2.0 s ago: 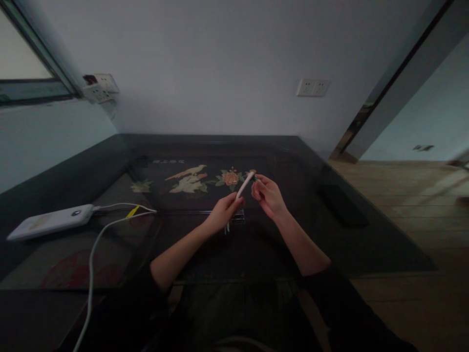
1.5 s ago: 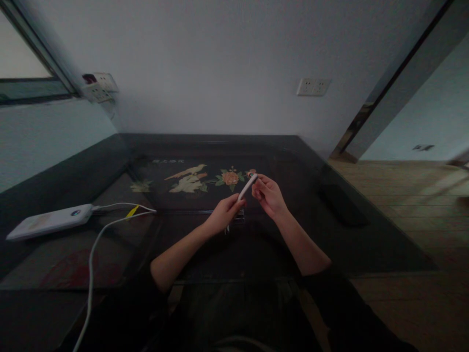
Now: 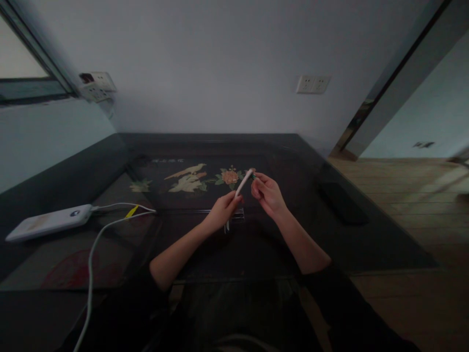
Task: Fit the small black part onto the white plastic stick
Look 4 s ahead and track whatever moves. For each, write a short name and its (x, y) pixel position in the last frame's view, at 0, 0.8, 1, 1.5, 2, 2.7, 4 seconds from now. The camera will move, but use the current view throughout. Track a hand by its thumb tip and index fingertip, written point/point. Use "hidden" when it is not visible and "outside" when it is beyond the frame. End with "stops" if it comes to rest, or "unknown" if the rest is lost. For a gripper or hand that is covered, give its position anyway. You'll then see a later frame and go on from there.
white plastic stick: (236, 196) (239, 198) (235, 195) (234, 195) (235, 195) (239, 197) (215, 209)
left hand: (242, 197)/(242, 204) (244, 201)/(244, 207) (241, 196)/(241, 203) (240, 196)/(240, 203) (240, 196)/(240, 203) (245, 201)/(245, 207) (220, 200)/(215, 205)

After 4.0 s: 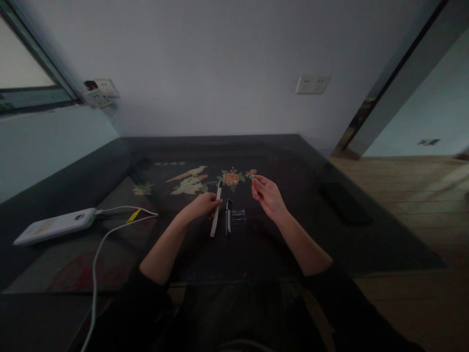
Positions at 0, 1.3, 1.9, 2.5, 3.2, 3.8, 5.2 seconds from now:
white plastic stick: (216, 211) (217, 220) (214, 238) stops
small black part: (252, 177) (246, 181) (241, 185) (235, 193) (234, 194) (237, 200) (241, 202)
left hand: (222, 201)/(217, 206) (224, 206)/(216, 214) (231, 194)/(230, 191) (234, 196)/(234, 192) (233, 198)/(233, 194) (232, 204)/(232, 201) (237, 222)/(238, 212)
right hand: (252, 179)/(250, 178) (247, 183)/(244, 184) (243, 186)/(240, 188) (239, 192)/(238, 198) (238, 191)/(236, 199) (238, 202)/(237, 200) (245, 204)/(245, 202)

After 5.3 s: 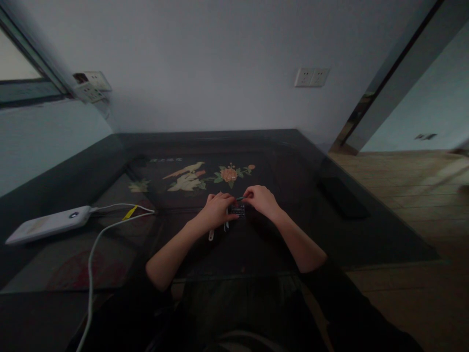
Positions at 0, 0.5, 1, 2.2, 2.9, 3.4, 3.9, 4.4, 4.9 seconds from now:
left hand: (236, 217)/(236, 208) (237, 211)/(236, 208) (238, 211)/(237, 210) (239, 212)/(236, 210) (238, 212)/(236, 210) (239, 212)/(237, 211) (236, 208)/(235, 208) (232, 202)/(233, 202) (234, 201)/(234, 201)
right hand: (243, 201)/(243, 198) (243, 204)/(242, 202) (242, 205)/(243, 202) (242, 205)/(242, 202) (242, 205)/(242, 202) (242, 205)/(242, 203) (240, 204)/(242, 202) (239, 195)/(239, 193) (237, 192)/(237, 189)

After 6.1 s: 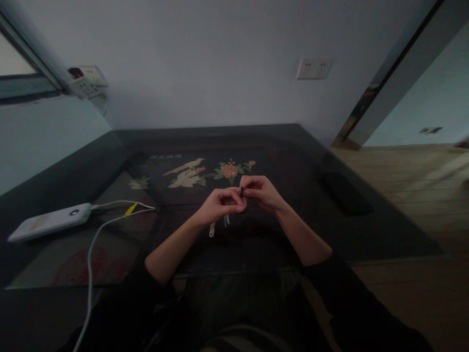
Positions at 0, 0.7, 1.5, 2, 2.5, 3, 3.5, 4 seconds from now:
small black part: (241, 192) (243, 199) (238, 204) stops
left hand: (246, 209)/(240, 209) (247, 222)/(243, 220) (227, 220)/(228, 219) stops
right hand: (242, 193)/(242, 192) (244, 197)/(246, 197) (239, 204)/(241, 203) stops

